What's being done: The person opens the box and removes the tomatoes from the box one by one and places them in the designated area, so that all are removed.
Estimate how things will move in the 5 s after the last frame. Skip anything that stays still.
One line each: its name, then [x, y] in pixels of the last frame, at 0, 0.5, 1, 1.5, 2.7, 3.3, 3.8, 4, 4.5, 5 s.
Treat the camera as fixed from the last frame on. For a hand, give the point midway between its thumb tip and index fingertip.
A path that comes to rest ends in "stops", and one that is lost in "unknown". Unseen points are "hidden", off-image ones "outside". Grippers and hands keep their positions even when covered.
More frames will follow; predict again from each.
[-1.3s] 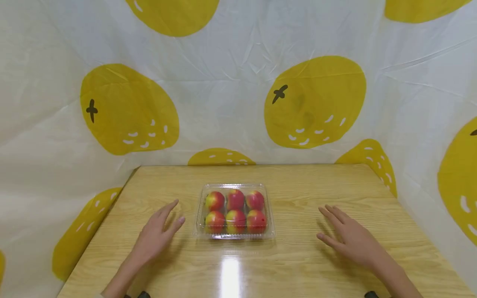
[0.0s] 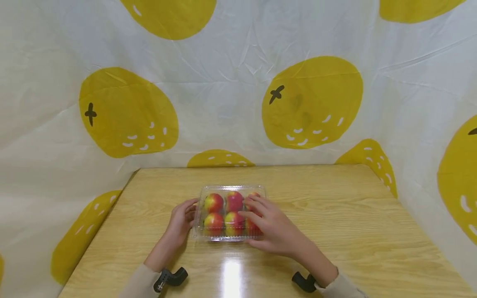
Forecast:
left hand: [202, 201] [203, 202] [202, 203] [201, 205] [198, 218] stops

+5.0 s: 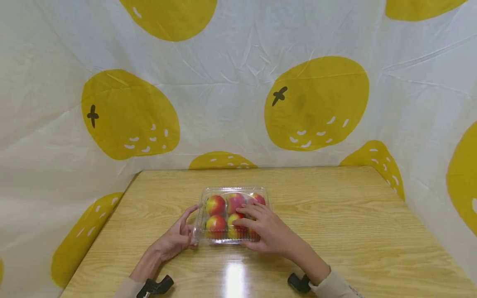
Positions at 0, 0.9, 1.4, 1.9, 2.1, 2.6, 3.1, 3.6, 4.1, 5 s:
left hand: [201, 223] [200, 217] [200, 209] [203, 205] [204, 205] stops
right hand: [242, 236] [242, 235] [241, 234] [241, 233] [241, 234] [244, 233] [247, 231] [251, 230] [256, 232] [257, 228]

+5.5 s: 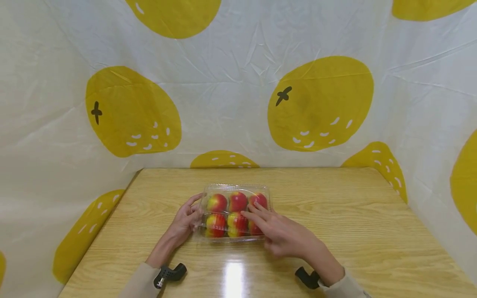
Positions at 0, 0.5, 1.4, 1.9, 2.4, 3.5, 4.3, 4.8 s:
right hand: [260, 227] [260, 226] [259, 232] [257, 226] [261, 226] [262, 224] [260, 221] [258, 214]

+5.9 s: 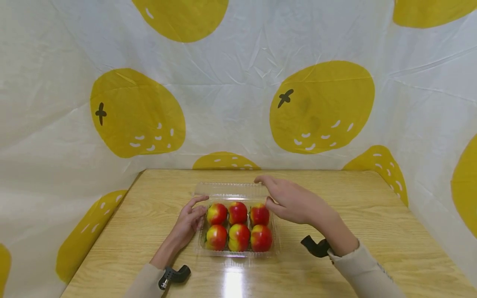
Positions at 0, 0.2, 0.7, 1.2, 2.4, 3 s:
right hand: [266, 191] [266, 188] [267, 180] [271, 171] [273, 160] [273, 159]

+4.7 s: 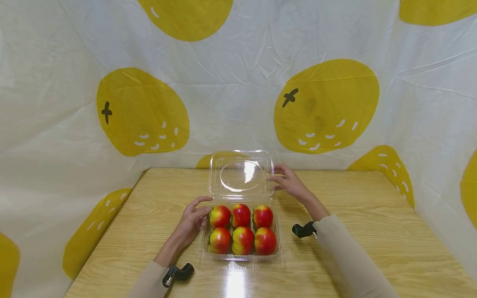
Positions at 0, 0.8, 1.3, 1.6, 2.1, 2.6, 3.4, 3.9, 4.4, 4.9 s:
right hand: [276, 174] [275, 177] [276, 178] [277, 180] [277, 181] [277, 181] [278, 177] [269, 188] [263, 210] [261, 217]

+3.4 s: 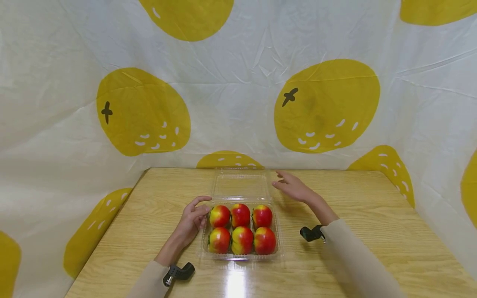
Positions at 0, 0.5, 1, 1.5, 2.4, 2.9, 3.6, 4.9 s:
red and yellow tomato: [262, 216] [262, 216] [262, 216] [261, 215] [263, 209] [264, 205] [268, 200] [283, 193]
right hand: [279, 176] [269, 187] [263, 209] [261, 216] [264, 210] [266, 204] [271, 200] [288, 193]

